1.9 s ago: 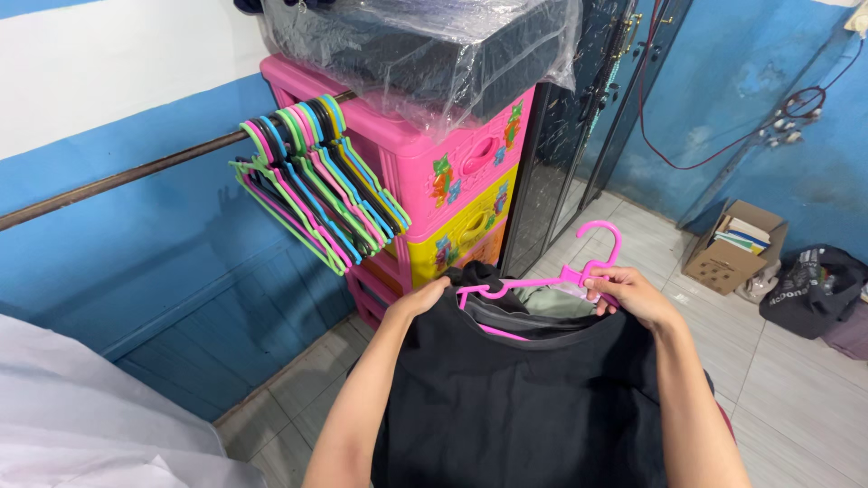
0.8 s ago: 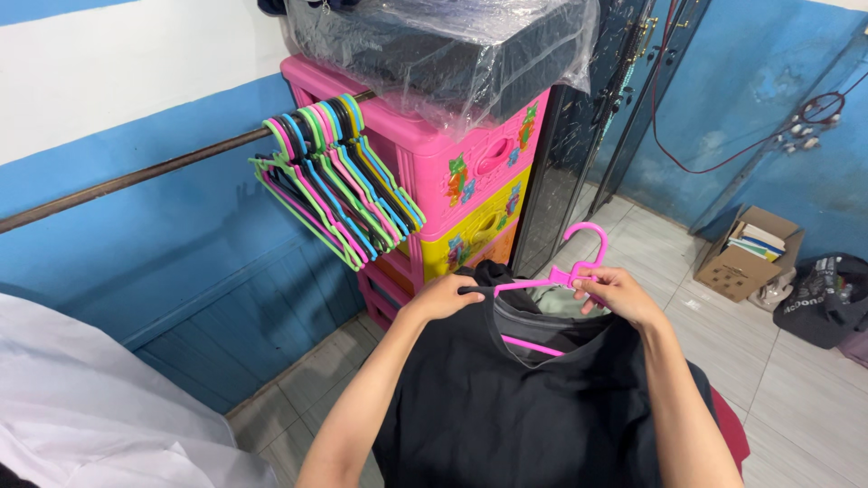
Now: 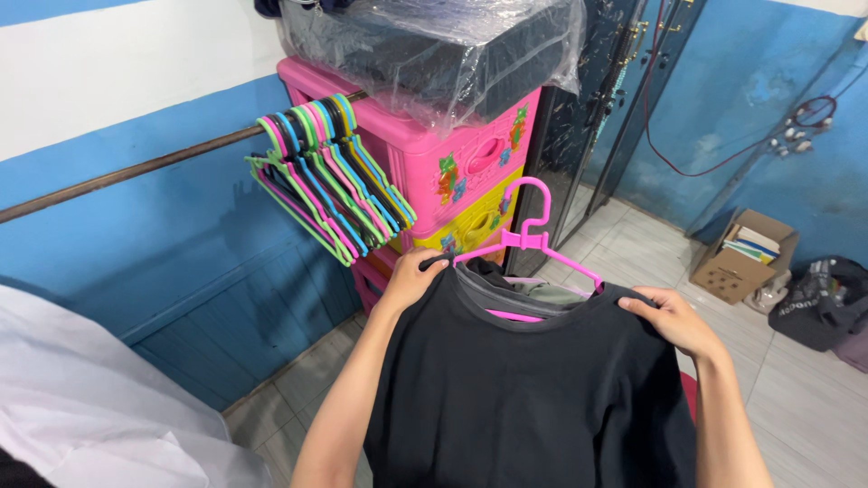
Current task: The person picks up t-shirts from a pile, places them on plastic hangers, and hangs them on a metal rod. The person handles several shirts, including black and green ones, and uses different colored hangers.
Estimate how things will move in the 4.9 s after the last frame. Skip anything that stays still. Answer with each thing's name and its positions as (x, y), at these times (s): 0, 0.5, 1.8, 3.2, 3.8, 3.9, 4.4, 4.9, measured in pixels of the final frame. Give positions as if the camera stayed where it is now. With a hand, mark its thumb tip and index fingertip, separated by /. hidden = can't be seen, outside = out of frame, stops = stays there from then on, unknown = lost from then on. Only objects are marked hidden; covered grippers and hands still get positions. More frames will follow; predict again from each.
dark grey-black t-shirt: (522, 396) (517, 380) (251, 337) (340, 343) (332, 341) (340, 330) (305, 340) (273, 363)
pink plastic hanger: (525, 247) (512, 201) (159, 128) (324, 218) (315, 214) (309, 206) (255, 223) (202, 255)
left hand: (445, 264)/(442, 255) (398, 305)/(353, 282) (77, 341)/(92, 332) (237, 287)/(247, 302) (216, 264)/(224, 268) (190, 254)/(195, 254) (213, 244)/(195, 217) (215, 231)/(212, 212)
right hand: (623, 302)/(616, 307) (619, 267)/(611, 265) (308, 173)/(306, 164) (426, 227)/(420, 216) (420, 227)/(416, 217) (420, 225)/(417, 218) (384, 235)/(383, 224) (348, 254)/(348, 250)

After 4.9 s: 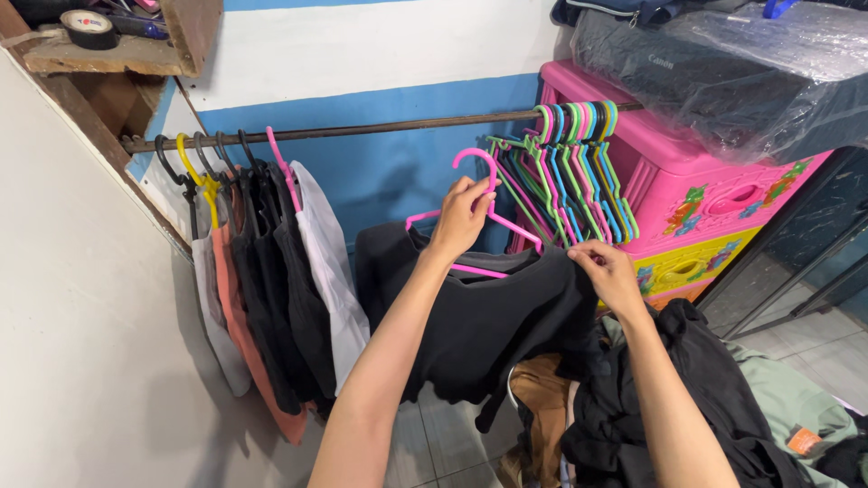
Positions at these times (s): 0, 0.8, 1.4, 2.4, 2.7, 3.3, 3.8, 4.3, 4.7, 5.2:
dark grey-black t-shirt: (481, 319) (465, 297) (453, 305) (371, 327) (367, 327) (364, 333) (368, 335) (363, 292) stops
pink plastic hanger: (475, 210) (437, 175) (445, 185) (317, 161) (299, 161) (296, 169) (288, 167) (319, 201) stops
left hand: (493, 195)/(497, 179) (452, 158)/(457, 144) (467, 175)/(472, 164) (344, 180)/(333, 153) (324, 184)/(318, 160) (319, 192)/(316, 175) (330, 206)/(311, 175) (462, 254)/(450, 219) (566, 311)/(561, 275) (670, 372)/(671, 336)
right hand: (574, 255)/(573, 252) (591, 274)/(597, 272) (528, 267)/(525, 248) (361, 245)/(365, 236) (339, 242)/(342, 235) (331, 246)/(334, 242) (343, 255)/(354, 238) (469, 271)/(492, 237) (582, 310)/(612, 279) (689, 373)/(728, 346)

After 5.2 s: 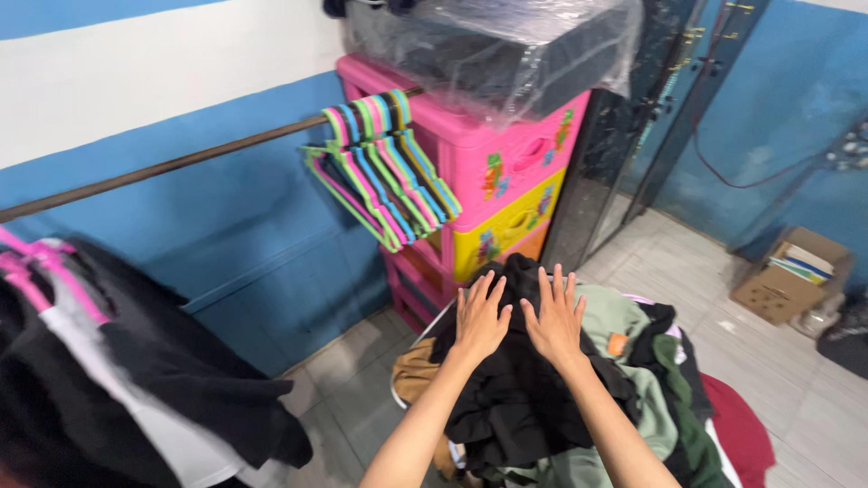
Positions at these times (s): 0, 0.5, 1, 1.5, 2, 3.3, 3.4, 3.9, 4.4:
black crew-neck t-shirt: (515, 373) (515, 373) (515, 373) (532, 349) (515, 324) (551, 330) (551, 331) (549, 338) (573, 338)
left hand: (510, 308)/(502, 277) (551, 325)/(545, 293) (514, 336)/(535, 300) (513, 316)/(520, 311) (502, 262)/(498, 265) (474, 316)/(455, 313) (472, 335)/(447, 337) (468, 298)/(458, 308) (445, 260)/(435, 267)
right hand: (524, 303)/(544, 269) (573, 330)/(591, 295) (578, 336)/(589, 309) (576, 372)/(592, 351) (594, 392)/(589, 381) (512, 392)/(504, 369) (514, 415)/(494, 384) (532, 368)/(529, 360) (819, 421)/(790, 406)

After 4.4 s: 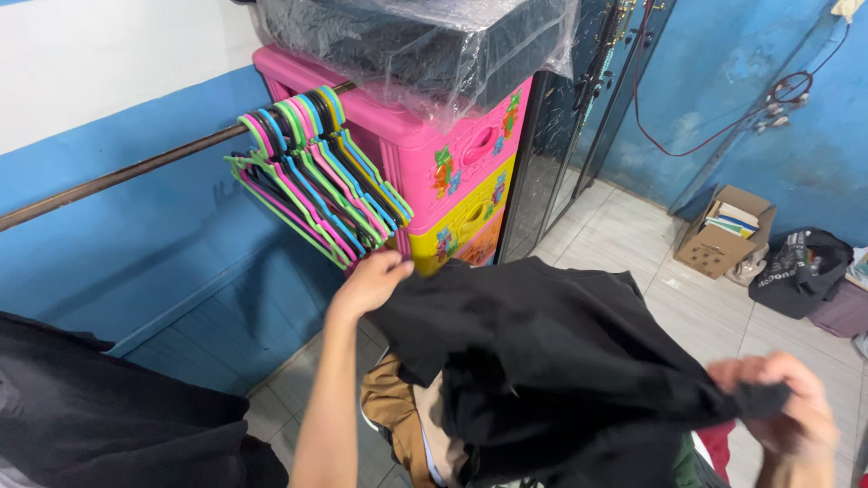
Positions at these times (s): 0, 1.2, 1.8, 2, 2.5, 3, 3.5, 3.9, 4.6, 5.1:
black crew-neck t-shirt: (556, 366) (564, 348) (570, 339) (583, 339) (622, 395) (583, 378) (587, 363) (519, 388) stops
light green plastic hanger: (286, 210) (286, 210) (286, 210) (286, 210) (286, 210) (286, 210) (286, 210) (286, 210) (286, 210) (285, 181)
left hand: (409, 270)/(399, 277) (512, 284)/(503, 281) (502, 263)/(500, 266) (495, 253)/(491, 255) (480, 282)/(475, 276) (504, 270)/(497, 266) (507, 280)/(501, 278) (510, 264)/(507, 244) (304, 194)/(291, 172) (295, 188)/(280, 176)
right hand: (792, 401)/(764, 387) (644, 306)/(633, 309) (680, 316)/(674, 313) (716, 330)/(703, 326) (790, 419)/(782, 411) (682, 330)/(685, 329) (665, 330)/(668, 332) (647, 293)/(662, 270) (373, 231)/(374, 205) (324, 237)/(316, 209)

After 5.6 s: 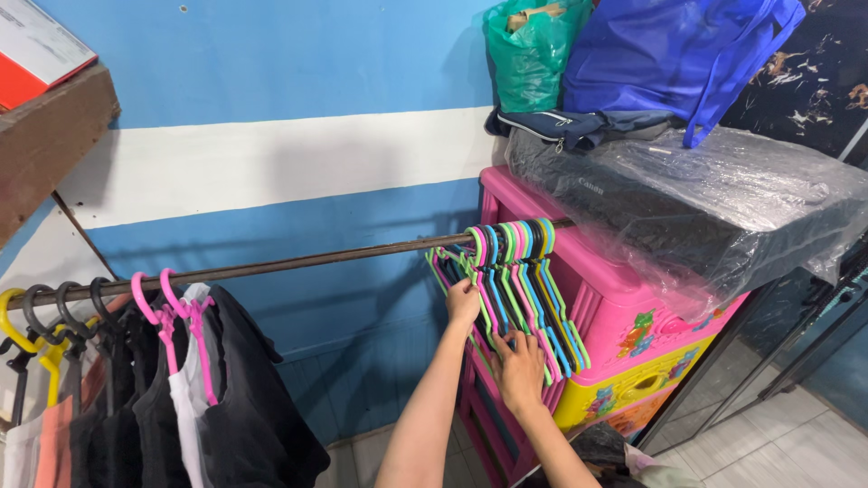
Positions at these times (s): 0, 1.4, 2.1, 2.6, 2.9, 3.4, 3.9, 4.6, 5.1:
black crew-neck t-shirt: (597, 468) (597, 468) (597, 468) (597, 468) outside outside outside outside outside
light green plastic hanger: (468, 275) (523, 379) outside outside outside (668, 480) outside outside outside
left hand: (476, 286)/(478, 280) (549, 385)/(542, 358) outside/(582, 486) outside outside (607, 450)/(608, 438) (686, 466)/(691, 457) outside outside
right hand: (494, 359)/(494, 335) (626, 465)/(615, 441) outside outside outside outside outside outside outside

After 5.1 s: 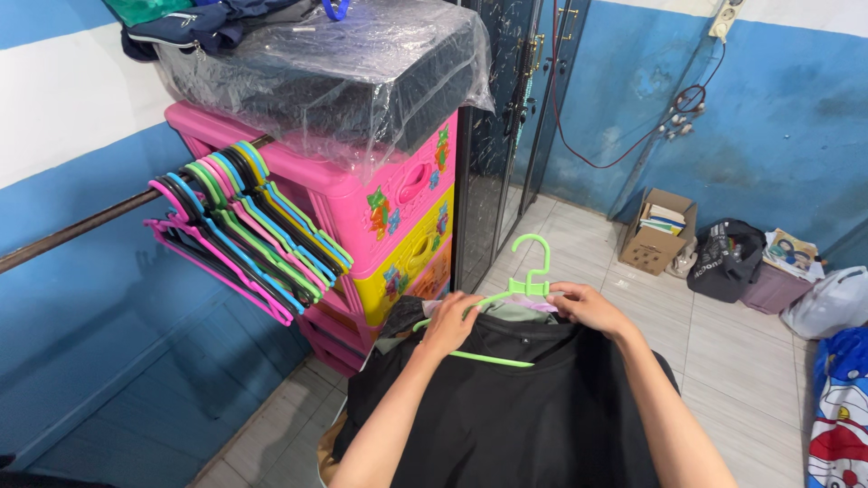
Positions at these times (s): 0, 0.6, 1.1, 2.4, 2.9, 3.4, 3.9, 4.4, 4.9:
black crew-neck t-shirt: (509, 413) (527, 456) (525, 456) (524, 448) (524, 454) (537, 470) (527, 453) (513, 455) (509, 473)
light green plastic hanger: (519, 305) (525, 299) (530, 301) (546, 314) (545, 317) (551, 319) (557, 310) (547, 306) (532, 305)
left hand: (481, 308)/(481, 294) (536, 372)/(527, 365) (473, 362)/(458, 350) (417, 314)/(429, 310) (425, 313)/(429, 312) (469, 337)/(476, 325) (421, 325)/(416, 333) (432, 325)/(431, 321) (461, 327)/(457, 317)
right hand: (553, 300)/(545, 301) (548, 296)/(543, 284) (551, 299)/(545, 285) (578, 327)/(565, 317) (568, 332)/(558, 329) (571, 330)/(559, 315) (577, 319)/(566, 302) (566, 314)/(553, 300) (550, 312)/(538, 298)

